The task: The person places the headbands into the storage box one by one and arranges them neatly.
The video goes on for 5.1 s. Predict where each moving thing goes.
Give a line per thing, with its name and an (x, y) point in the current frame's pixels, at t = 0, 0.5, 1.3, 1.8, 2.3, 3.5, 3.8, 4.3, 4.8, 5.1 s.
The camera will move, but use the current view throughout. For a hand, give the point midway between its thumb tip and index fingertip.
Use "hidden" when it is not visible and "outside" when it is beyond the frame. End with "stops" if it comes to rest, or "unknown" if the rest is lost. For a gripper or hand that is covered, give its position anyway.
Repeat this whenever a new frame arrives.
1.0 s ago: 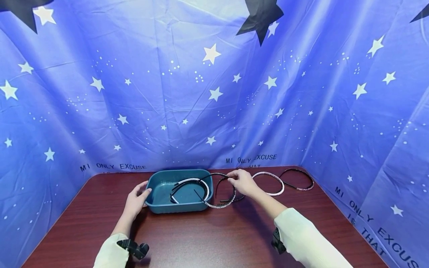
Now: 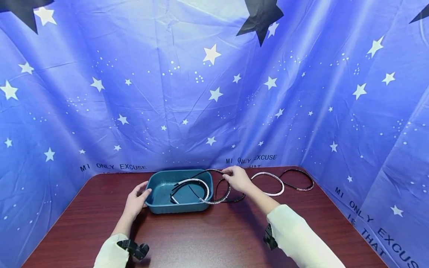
black and silver toothed headband: (210, 187) (206, 186) (197, 185) (194, 185) (192, 186) (191, 189) stops
right hand: (225, 175) (220, 174) (210, 173) (207, 173) (207, 173) (206, 177) stops

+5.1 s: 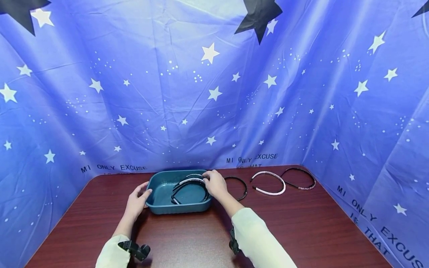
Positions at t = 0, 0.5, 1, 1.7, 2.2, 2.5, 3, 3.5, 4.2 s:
right hand: (205, 178) (207, 176) (219, 175) (237, 178) (245, 182) (247, 185) (247, 187) stops

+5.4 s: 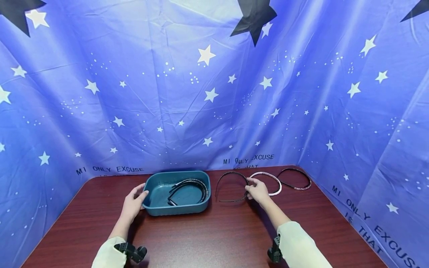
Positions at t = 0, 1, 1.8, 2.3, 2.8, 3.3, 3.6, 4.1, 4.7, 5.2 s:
thin black toothed headband: (232, 187) (231, 182) (229, 177) (226, 177) (223, 177) (217, 179) (212, 180) (204, 181) (192, 184) (189, 184)
right hand: (250, 184) (248, 181) (247, 177) (244, 177) (240, 178) (234, 180) (229, 180) (221, 182) (210, 183) (207, 183)

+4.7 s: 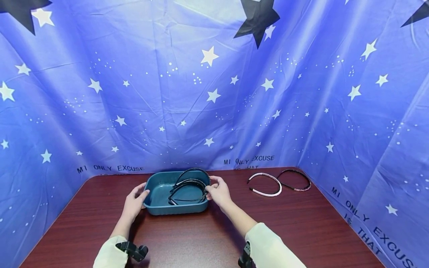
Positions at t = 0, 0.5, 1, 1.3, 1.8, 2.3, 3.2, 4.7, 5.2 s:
thin black toothed headband: (193, 184) (191, 184) (190, 186) (190, 186) (190, 188) stops
right hand: (211, 183) (208, 183) (206, 182) (206, 182) (206, 183) (206, 184) (206, 186) (239, 183) (256, 187)

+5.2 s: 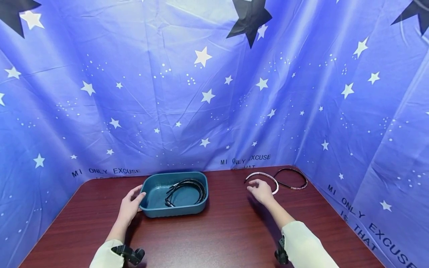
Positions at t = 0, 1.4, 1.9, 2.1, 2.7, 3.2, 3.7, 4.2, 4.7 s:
white headband with black tips: (261, 183) (261, 183) (262, 183) (262, 184) (261, 185) (261, 182) (258, 180) (254, 179) (249, 178)
right hand: (252, 186) (270, 193) (269, 195) (269, 196) (269, 197) (265, 191) (262, 189) (258, 188) (253, 188)

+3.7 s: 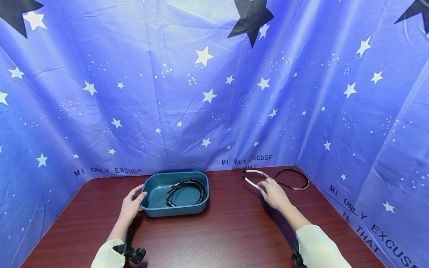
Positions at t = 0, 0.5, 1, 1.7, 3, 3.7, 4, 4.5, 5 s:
white headband with black tips: (259, 180) (255, 179) (250, 178) (244, 177) (232, 174) (223, 175) (218, 176) (213, 178) (207, 179)
right hand: (263, 189) (259, 189) (254, 188) (249, 187) (237, 187) (227, 189) (223, 190) (217, 192) (212, 193)

